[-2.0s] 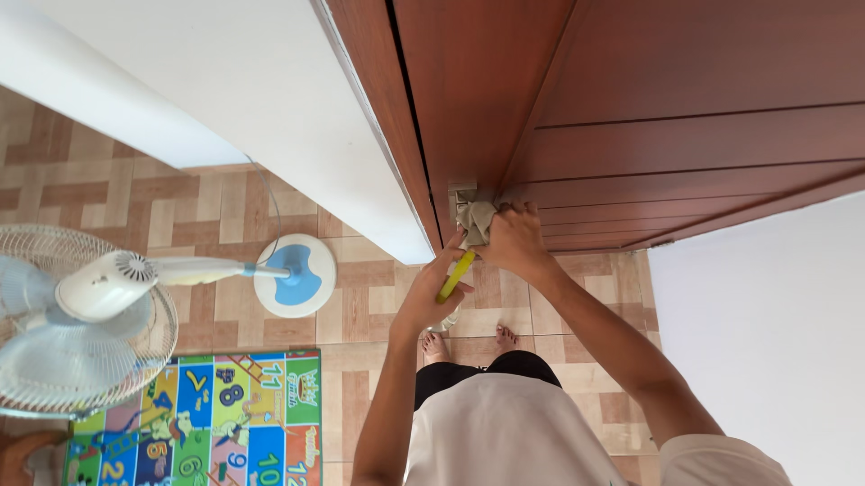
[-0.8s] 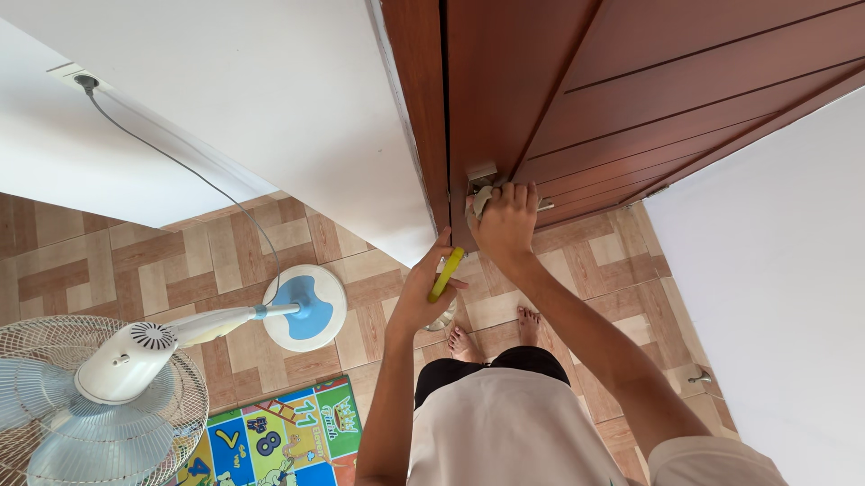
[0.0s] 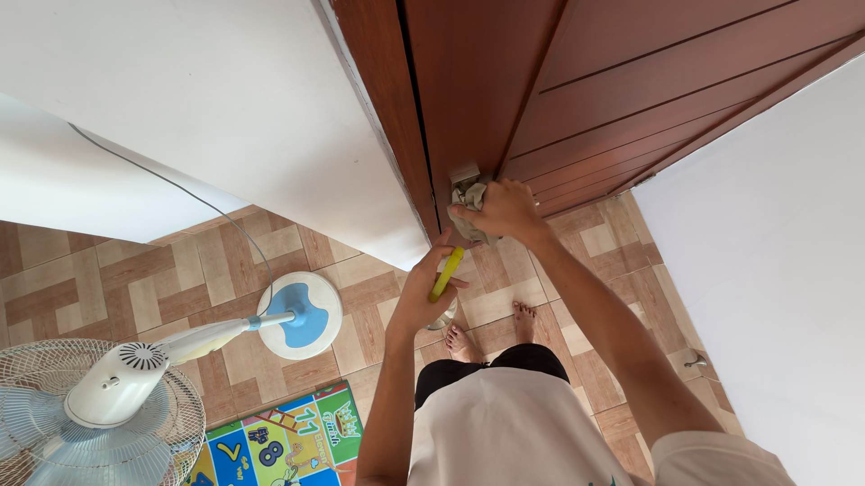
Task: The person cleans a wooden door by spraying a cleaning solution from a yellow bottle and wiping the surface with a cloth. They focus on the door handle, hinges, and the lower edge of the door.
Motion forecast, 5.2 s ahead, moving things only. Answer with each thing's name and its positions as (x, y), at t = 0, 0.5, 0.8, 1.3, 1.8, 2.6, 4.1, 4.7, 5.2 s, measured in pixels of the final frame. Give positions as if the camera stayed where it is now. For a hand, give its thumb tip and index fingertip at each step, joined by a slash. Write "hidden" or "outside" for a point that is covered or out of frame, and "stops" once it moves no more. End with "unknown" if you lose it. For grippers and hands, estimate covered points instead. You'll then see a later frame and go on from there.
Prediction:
clear spray bottle with yellow trigger head: (443, 286) (439, 289) (435, 293) (425, 297) (418, 299) (427, 291) (453, 271) (452, 271) (443, 270)
beige cleaning cloth: (472, 209) (476, 202) (504, 187) (489, 168) (466, 180) (483, 201) (500, 208) (495, 211) (493, 217)
left hand: (449, 286)/(456, 254) (446, 288)/(451, 253) (442, 293)/(446, 255) (431, 299)/(428, 243) (424, 299)/(424, 257) (432, 290)/(432, 249) (457, 270)/(457, 235) (457, 268)/(456, 233) (447, 271)/(451, 236)
right hand: (453, 212)/(482, 216) (465, 187)/(480, 188) (483, 180)/(512, 171) (460, 167)/(500, 155) (449, 193)/(454, 188) (486, 193)/(496, 180) (491, 213)/(505, 201) (483, 223)/(504, 201) (485, 226)/(502, 204)

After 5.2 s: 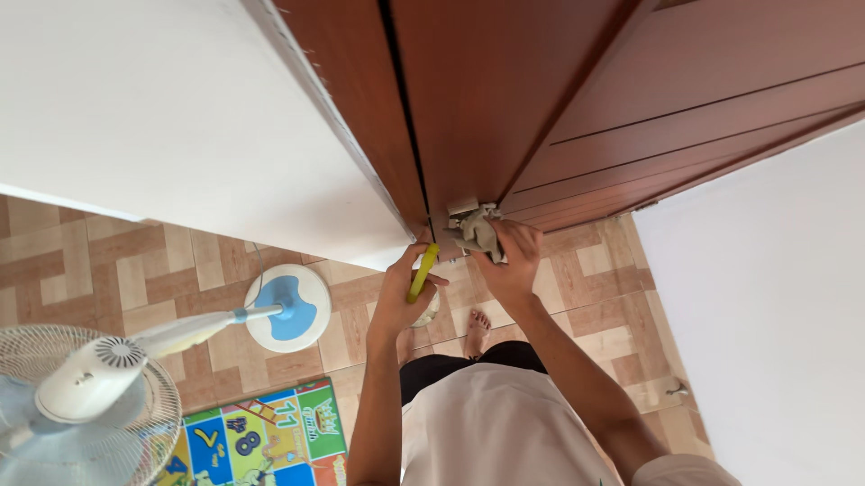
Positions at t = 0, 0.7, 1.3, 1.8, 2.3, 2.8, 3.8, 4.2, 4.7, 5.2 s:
clear spray bottle with yellow trigger head: (423, 283) (325, 290) (289, 296) (287, 295) (293, 294) (301, 298) (300, 295) (297, 296) stops
beige cleaning cloth: (477, 232) (395, 237) (367, 250) (376, 265) (379, 241) (393, 261) (429, 236) (416, 236) (393, 243) (397, 260)
left hand: (427, 285)/(433, 249) (334, 294)/(346, 259) (296, 301)/(313, 269) (293, 299)/(310, 269) (303, 296)/(318, 265) (311, 301)/(314, 275) (307, 298)/(316, 271) (307, 298)/(316, 270) (297, 295)/(311, 258) (298, 298)/(313, 263)
right hand: (469, 241)/(486, 221) (369, 238)/(387, 220) (358, 254)/(375, 236) (380, 270)/(392, 257) (380, 242)/(382, 224) (386, 267)/(403, 251) (411, 241)/(413, 234) (397, 246)/(420, 244) (365, 253)/(388, 232) (384, 279)/(401, 259)

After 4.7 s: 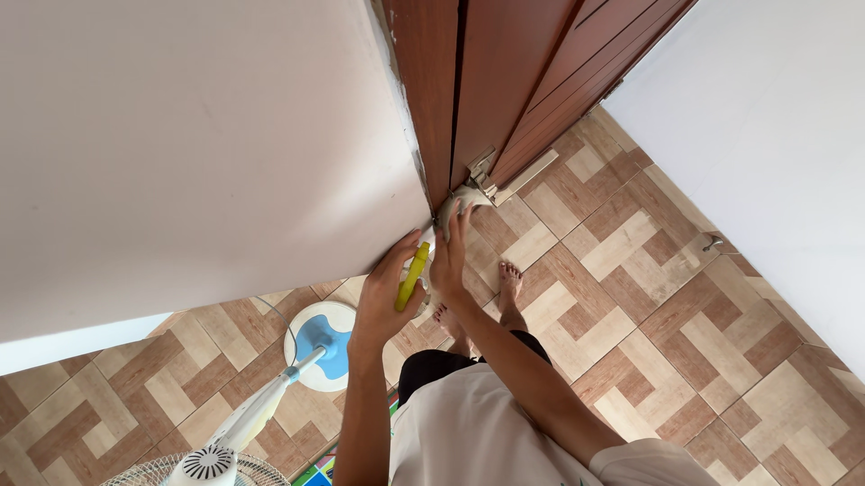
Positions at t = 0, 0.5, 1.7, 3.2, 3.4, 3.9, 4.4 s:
clear spray bottle with yellow trigger head: (412, 285) (417, 284) (413, 285) (415, 282) (418, 278) (427, 276) (480, 267)
beige cleaning cloth: (464, 204) (473, 218) (475, 204) (469, 212) (465, 209) (466, 218) (546, 158)
left hand: (419, 284)/(418, 243) (422, 287)/(423, 246) (420, 289)/(418, 246) (420, 284)/(421, 236) (423, 281)/(423, 234) (431, 278)/(428, 234) (481, 267)/(480, 234)
right hand: (442, 225)/(454, 195) (473, 241)/(474, 217) (483, 197)/(485, 196) (463, 213)/(460, 219) (460, 216)/(462, 228) (473, 210)/(482, 237) (551, 179)/(558, 148)

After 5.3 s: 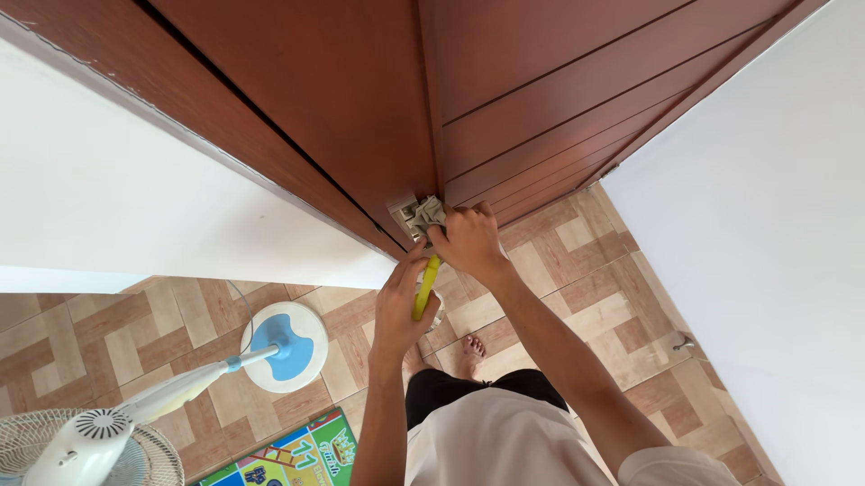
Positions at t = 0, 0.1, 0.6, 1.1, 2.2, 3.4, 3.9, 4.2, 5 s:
clear spray bottle with yellow trigger head: (426, 296) (429, 296) (436, 296) (439, 295) (404, 299) (384, 302) (357, 302) (330, 308) (287, 289)
beige cleaning cloth: (430, 216) (429, 214) (425, 216) (426, 216) (411, 189) (394, 204) (289, 132) (329, 172) (371, 182)
left hand: (431, 295)/(429, 262) (433, 294)/(429, 263) (437, 297)/(433, 268) (440, 296)/(436, 264) (410, 300)/(404, 270) (388, 298)/(377, 264) (360, 305)/(350, 267) (331, 312)/(315, 278) (286, 287)/(294, 243)
right hand: (438, 226)/(449, 227) (437, 225)/(451, 229) (434, 225)/(451, 235) (433, 223)/(454, 238) (416, 193)/(439, 163) (378, 224)/(372, 208) (264, 145)/(265, 125) (286, 186)/(282, 166) (364, 183)/(360, 174)

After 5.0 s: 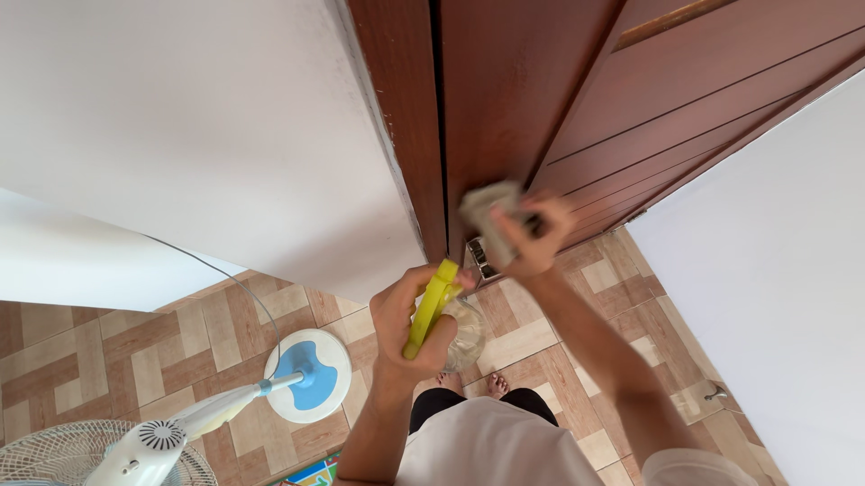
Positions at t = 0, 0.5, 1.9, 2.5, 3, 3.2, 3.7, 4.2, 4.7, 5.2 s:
clear spray bottle with yellow trigger head: (441, 320) (412, 313) (459, 294) (509, 283) (498, 298) stops
beige cleaning cloth: (495, 219) (500, 124) (484, 288) (545, 246) (632, 127) (595, 87) (548, 198) (552, 191) (575, 156) (528, 212)
left hand: (434, 318)/(453, 275) (409, 312)/(416, 255) (489, 290)/(440, 235) (526, 292)/(512, 276) (516, 302)/(499, 291) (522, 298)/(508, 287) (517, 302)/(499, 304) (521, 299)/(505, 281) stops
right hand: (482, 219)/(492, 211) (448, 146)/(477, 125) (489, 331)/(480, 243) (574, 305)/(538, 223) (632, 178)/(662, 134) (539, 165)/(556, 118) (510, 207)/(507, 201) (526, 206)/(527, 209) (534, 157)/(556, 156) (526, 217)/(520, 215)

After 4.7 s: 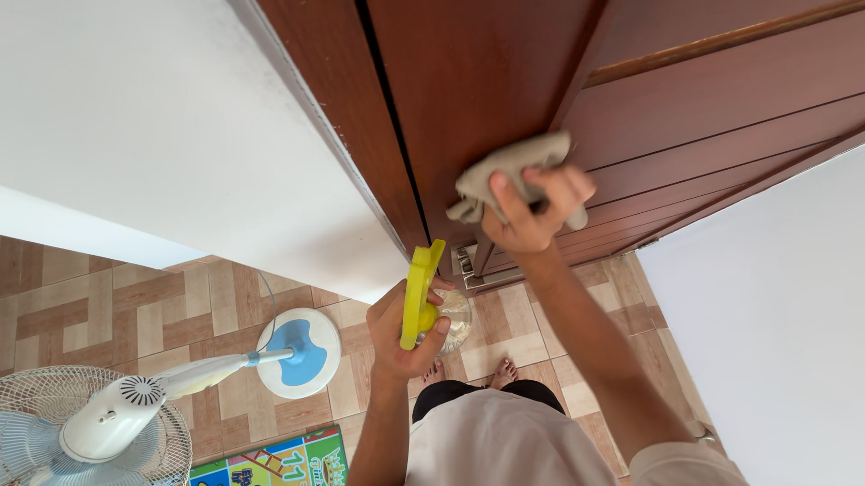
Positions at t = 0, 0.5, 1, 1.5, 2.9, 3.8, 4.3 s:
clear spray bottle with yellow trigger head: (431, 306) (427, 308) (442, 315) (487, 303) (523, 269) (507, 262) (490, 261)
beige cleaning cloth: (515, 178) (487, 227) (477, 132) (497, 205) (611, 145) (626, 119) (537, 177)
left hand: (448, 315)/(437, 292) (447, 315)/(434, 294) (461, 318)/(446, 309) (506, 305)/(489, 295) (544, 274)/(526, 260) (523, 273)/(508, 261) (507, 272)/(493, 257)
right hand: (480, 174)/(490, 176) (486, 232)/(477, 229) (455, 166)/(466, 164) (478, 215)/(468, 208) (618, 136)/(632, 120) (626, 107)/(656, 90) (525, 172)/(533, 163)

